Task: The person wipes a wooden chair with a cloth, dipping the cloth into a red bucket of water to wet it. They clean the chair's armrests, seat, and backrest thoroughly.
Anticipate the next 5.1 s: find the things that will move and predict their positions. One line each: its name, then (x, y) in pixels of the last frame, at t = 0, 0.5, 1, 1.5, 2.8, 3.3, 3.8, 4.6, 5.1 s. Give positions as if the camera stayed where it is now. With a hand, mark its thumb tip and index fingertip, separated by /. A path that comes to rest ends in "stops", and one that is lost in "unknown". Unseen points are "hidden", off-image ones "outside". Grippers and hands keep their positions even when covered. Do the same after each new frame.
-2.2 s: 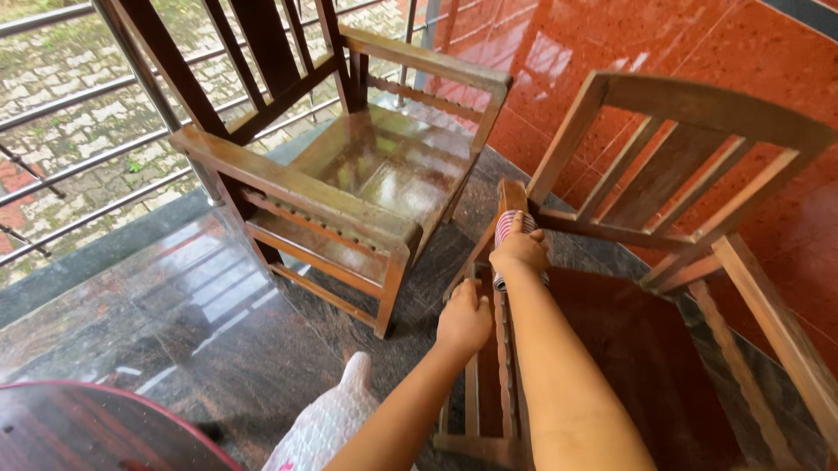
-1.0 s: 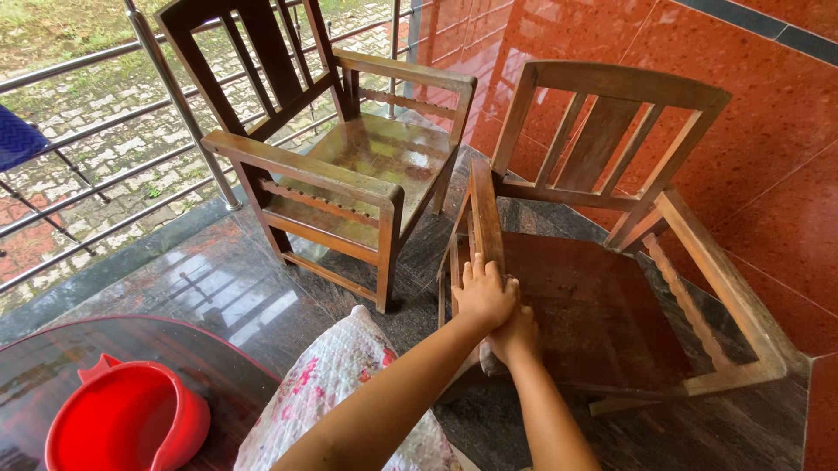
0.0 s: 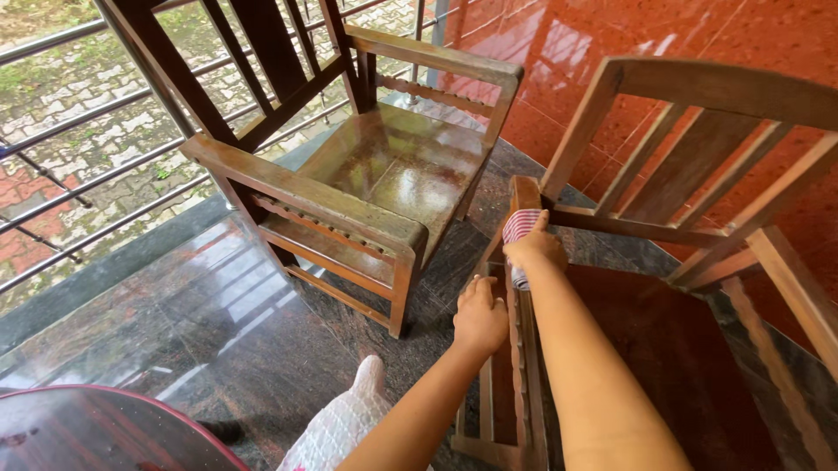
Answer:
red and white striped cloth: (522, 235) (524, 243) (545, 353) (556, 389) (541, 249) (539, 342) (533, 390) (526, 283) (524, 230)
left hand: (499, 300)/(492, 278) (492, 306)/(484, 283) (564, 329)/(544, 300) (567, 332)/(543, 306) (524, 305)/(509, 292) (560, 332)/(537, 309) (562, 323)/(543, 303) (546, 275)/(531, 250) (540, 213)/(524, 196)
right hand: (508, 250)/(552, 209) (512, 259)/(535, 214) (514, 357)/(554, 315) (525, 386)/(577, 367) (534, 272)/(563, 226) (520, 345)/(547, 318) (512, 366)/(557, 347) (512, 281)/(542, 273) (507, 229)/(535, 215)

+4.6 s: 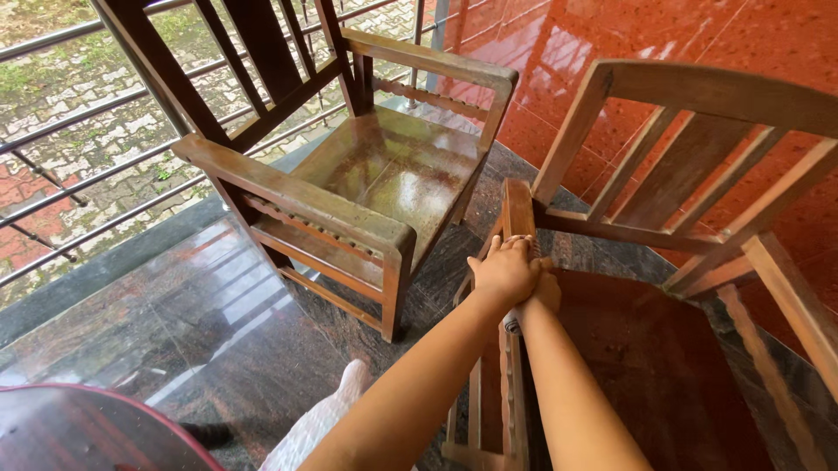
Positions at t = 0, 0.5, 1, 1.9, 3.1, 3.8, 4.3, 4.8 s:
red and white striped cloth: (520, 268) (520, 219) (521, 243) (530, 306) (523, 222) (523, 201) (528, 250) (526, 305)
left hand: (538, 260)/(526, 237) (535, 202)/(522, 186) (541, 246)/(528, 220) (566, 323)/(554, 291) (557, 221)/(528, 196) (550, 196)/(525, 173) (561, 254)/(529, 222) (573, 323)/(538, 283)
right hand: (507, 267)/(536, 261) (505, 218)/(533, 206) (503, 257)/(534, 234) (518, 322)/(544, 298) (517, 232)/(533, 212) (512, 206)/(530, 184) (508, 264)/(531, 233) (506, 320)/(534, 282)

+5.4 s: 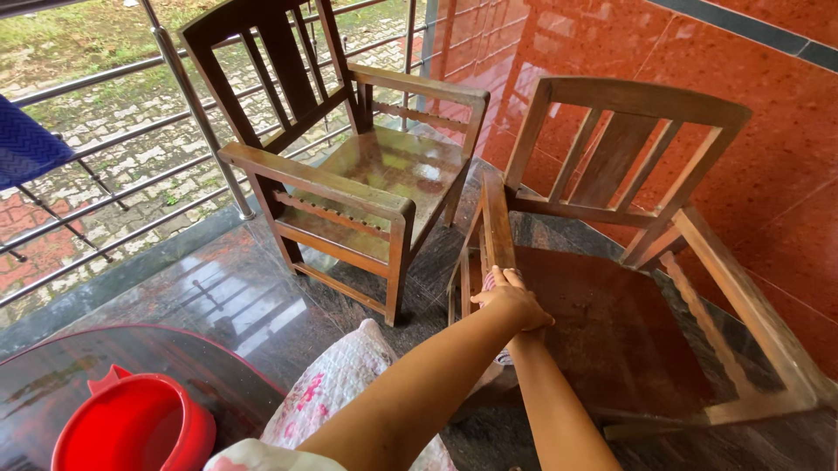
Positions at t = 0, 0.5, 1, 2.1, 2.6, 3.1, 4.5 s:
red and white striped cloth: (498, 294) (491, 266) (493, 234) (541, 272) (560, 284) (528, 311) (548, 335)
left hand: (557, 323)/(526, 292) (508, 250)/(502, 246) (519, 244)/(503, 212) (568, 280)/(539, 250) (541, 277)/(522, 267) (536, 319)/(519, 319) (573, 360)/(544, 348)
right hand: (476, 300)/(502, 268) (498, 297)/(512, 263) (476, 305)/(503, 266) (548, 378)/(587, 326) (553, 350)/(597, 303) (545, 327)/(579, 285) (550, 312)/(581, 275)

